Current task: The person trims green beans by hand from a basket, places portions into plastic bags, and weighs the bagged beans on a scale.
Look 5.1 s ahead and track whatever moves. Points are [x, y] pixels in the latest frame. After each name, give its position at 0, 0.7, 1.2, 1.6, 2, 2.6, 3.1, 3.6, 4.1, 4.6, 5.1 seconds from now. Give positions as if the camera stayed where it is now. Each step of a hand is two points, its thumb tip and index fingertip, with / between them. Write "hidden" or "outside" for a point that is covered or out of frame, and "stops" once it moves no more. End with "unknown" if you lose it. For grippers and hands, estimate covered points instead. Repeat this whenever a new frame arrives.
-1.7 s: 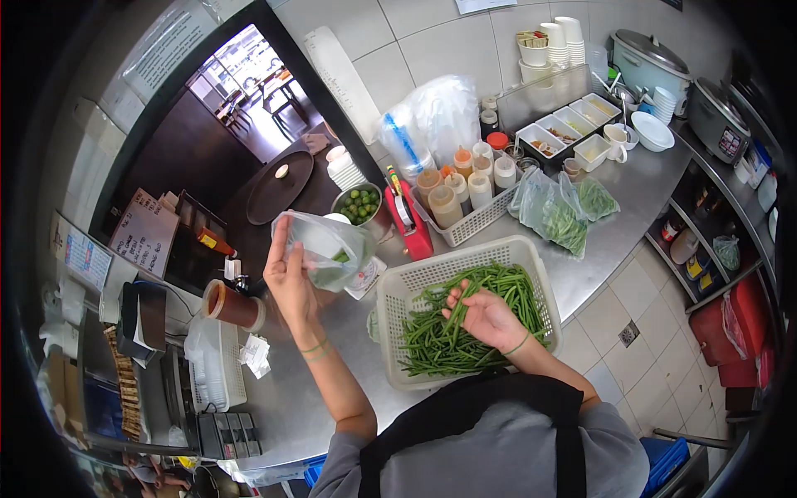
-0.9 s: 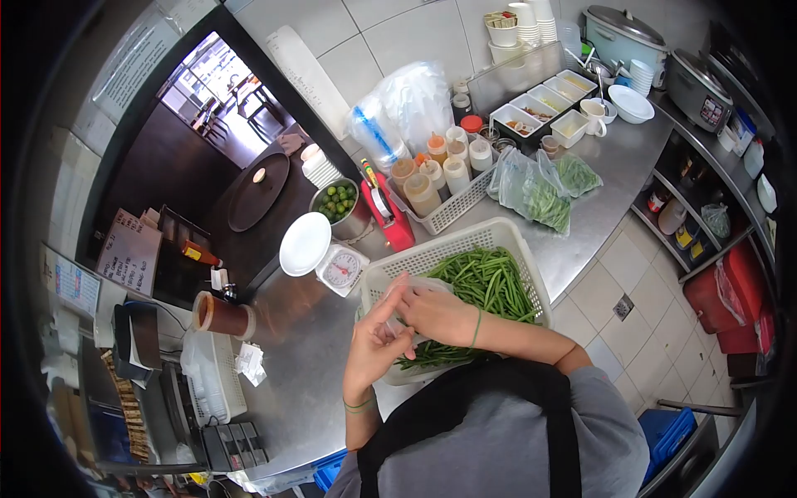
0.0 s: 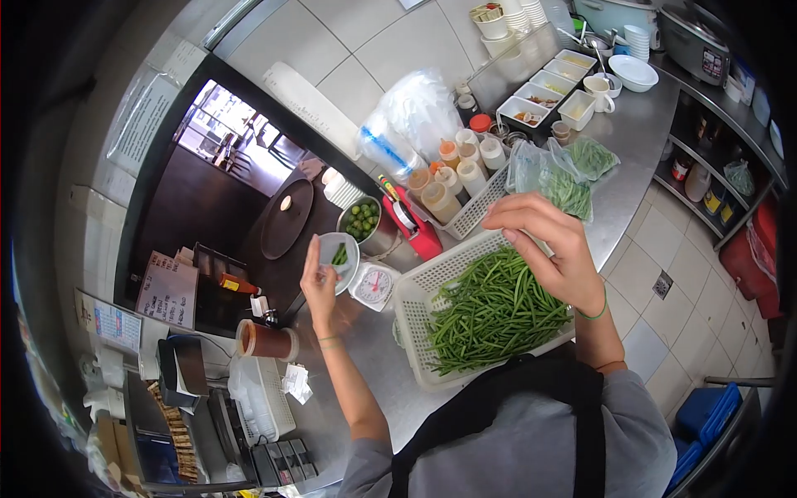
clear plastic bag of green beans: [336, 259] [340, 260] [340, 260] [340, 260] [340, 260] [334, 253] [401, 282] [403, 298] [308, 253] [343, 257] [342, 261]
single green bean: hidden hidden [441, 292] [453, 309] [456, 309] [469, 275] [423, 266] [408, 308] hidden hidden hidden
left hand: [330, 270]/[317, 238] [448, 324]/[445, 318] [431, 317]/[429, 319] [449, 315]/[459, 320] [456, 315]/[460, 314] [334, 261]/[321, 244] [381, 294]/[367, 251] [391, 319]/[380, 267] [301, 255]/[285, 226] [349, 270]/[336, 243] [361, 274]/[344, 256]
right hand: [510, 234]/[496, 223] [466, 280]/[462, 276] [463, 283]/[459, 278] [452, 302]/[448, 302] [453, 304]/[449, 306] [462, 280]/[455, 276] [432, 272]/[416, 259] [428, 291]/[414, 285] [462, 263]/[453, 261] stops

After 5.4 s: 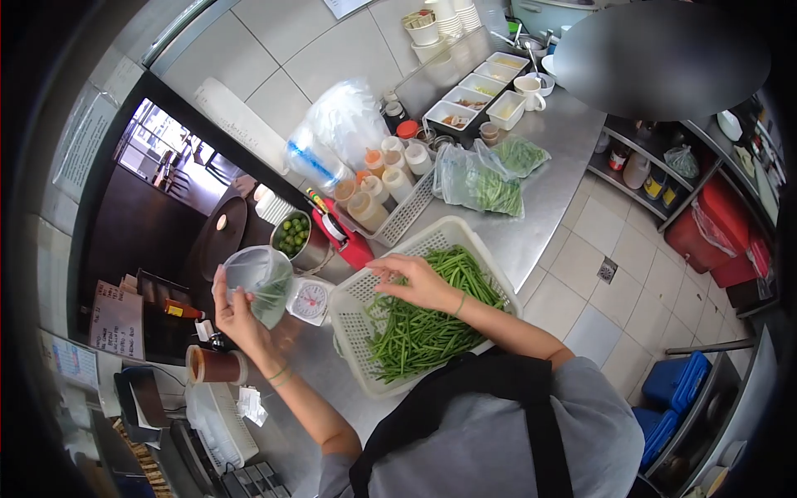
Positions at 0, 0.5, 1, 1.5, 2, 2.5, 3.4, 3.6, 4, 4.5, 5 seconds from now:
clear plastic bag of green beans: [260, 284] [411, 287] [482, 170] stops
clear plastic bag: hidden hidden hidden hidden hidden hidden [354, 295] [344, 311] [345, 329] [326, 338] [328, 338]
left hand: [239, 287]/[221, 267] [335, 325]/[323, 290] [331, 342]/[331, 320] [369, 345]/[360, 332] [400, 350]/[391, 337] [395, 344]/[386, 336] [385, 357]/[366, 341] [374, 339]/[333, 329] [352, 353]/[325, 332] [315, 365]/[311, 348] [320, 362]/[318, 343]
right hand: [381, 288]/[372, 263] [438, 289]/[418, 283] [489, 152]/[483, 140] [363, 166]/[345, 147] [295, 133]/[292, 131] [286, 111]/[287, 112] [287, 262]/[284, 258] [302, 269]/[294, 260] [334, 282]/[324, 267] [413, 370]/[382, 352] [404, 362]/[376, 346]

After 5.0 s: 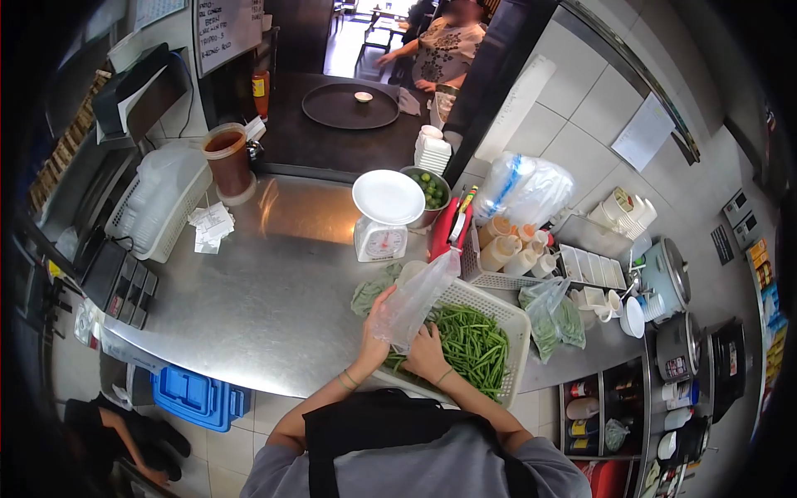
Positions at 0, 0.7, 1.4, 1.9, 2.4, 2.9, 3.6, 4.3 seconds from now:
clear plastic bag: [415, 300] [413, 293] [421, 299] [439, 328] [440, 329] [438, 330] [434, 330] [432, 312]
left hand: [388, 307]/[393, 289] [389, 308]/[396, 294] [400, 332]/[409, 308] [416, 344]/[430, 329] [421, 342]/[431, 328] [417, 345]/[430, 326] [409, 349]/[423, 328] [406, 335]/[410, 310]
right hand: [405, 365]/[400, 333] [414, 353]/[416, 327] [413, 348]/[410, 332] [403, 354]/[405, 344] [403, 352]/[406, 343] [403, 354]/[405, 343] [399, 356]/[402, 346] [406, 349]/[405, 332]

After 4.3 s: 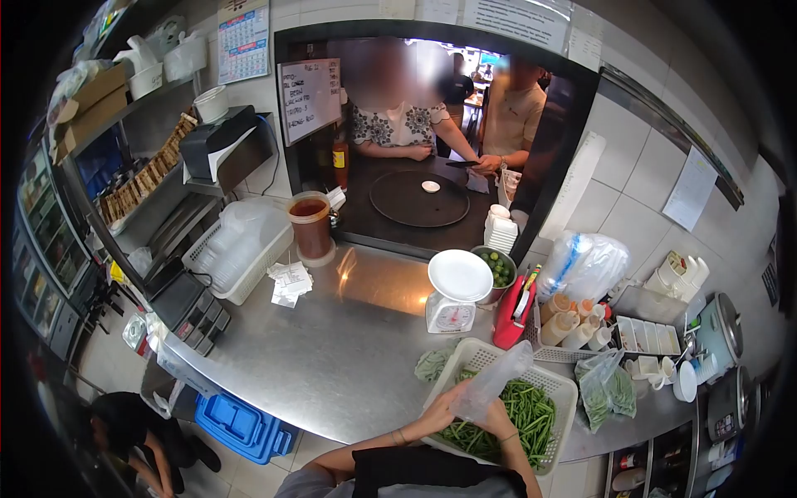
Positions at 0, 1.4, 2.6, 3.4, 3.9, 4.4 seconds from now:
clear plastic bag: [491, 381] [489, 391] hidden hidden [460, 412] [460, 412]
right hand: [463, 413]/[464, 398] [528, 408]/[532, 392] unknown

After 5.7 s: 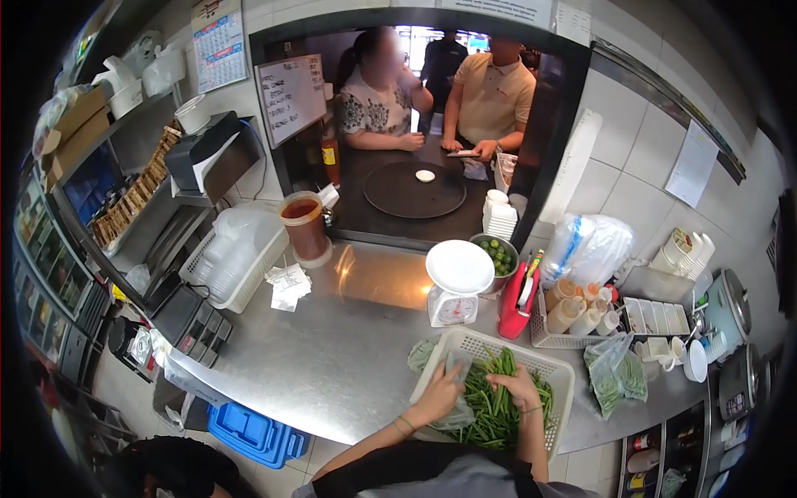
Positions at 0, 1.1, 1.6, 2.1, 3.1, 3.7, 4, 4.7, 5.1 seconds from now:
clear plastic bag: [453, 396] [451, 420] [451, 420] [451, 420] [451, 420] [451, 420] [451, 420] [451, 420] [453, 384]
bundle of green beans: [501, 377] [500, 364] [501, 366] [497, 368] [491, 366] [501, 371] [510, 366] [507, 372] [546, 374]
left hand: [453, 392]/[461, 384] [463, 361]/[483, 361] [469, 363]/[480, 356] [466, 360]/[483, 357] [497, 367]/[491, 361] [494, 382]/[500, 376] [468, 354]/[476, 348] [450, 353]/[461, 350] [457, 436]/[463, 436]
right hand: [488, 379]/[491, 369] [497, 351]/[507, 344] [491, 358]/[500, 349] [488, 359]/[495, 352] [471, 375]/[475, 365] [505, 351]/[496, 355] [517, 349]/[517, 350] [522, 351]/[518, 359] [556, 354]/[555, 358]

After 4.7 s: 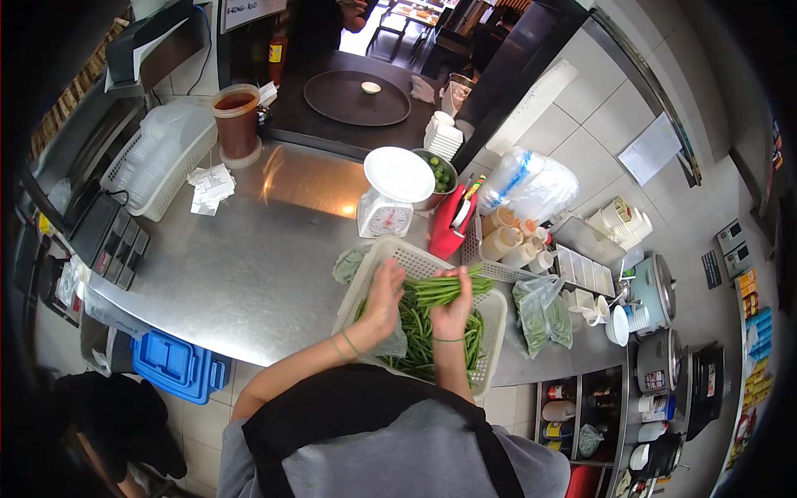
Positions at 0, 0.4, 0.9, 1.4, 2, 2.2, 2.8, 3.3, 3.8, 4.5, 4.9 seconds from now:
clear plastic bag: [390, 339] [391, 294] [417, 298] [439, 306] [423, 280] [440, 303] [449, 299] [467, 269] [442, 133] [399, 194] [399, 194]
bundle of green beans: [446, 289] [487, 297] [482, 305] [501, 300] [451, 303] [438, 303] hidden hidden hidden [399, 170] [399, 170]
left hand: [386, 262]/[395, 261] [395, 356]/[401, 357] [403, 293]/[412, 276] [425, 310]/[438, 285] [438, 316]/[452, 286] [461, 362]/[481, 333] [455, 357]/[499, 338] [451, 287]/[477, 229] [454, 147]/[452, 99] [421, 292]/[414, 278] [448, 345]/[432, 308]
right hand: [463, 268]/[458, 276] [497, 277]/[497, 281] [460, 306]/[464, 299] [490, 281]/[497, 280] [432, 295]/[435, 288] [429, 297]/[433, 289] [433, 299]/[436, 290] [473, 287]/[470, 274] [527, 299]/[523, 293] [462, 284]/[462, 285] [464, 282]/[463, 283]

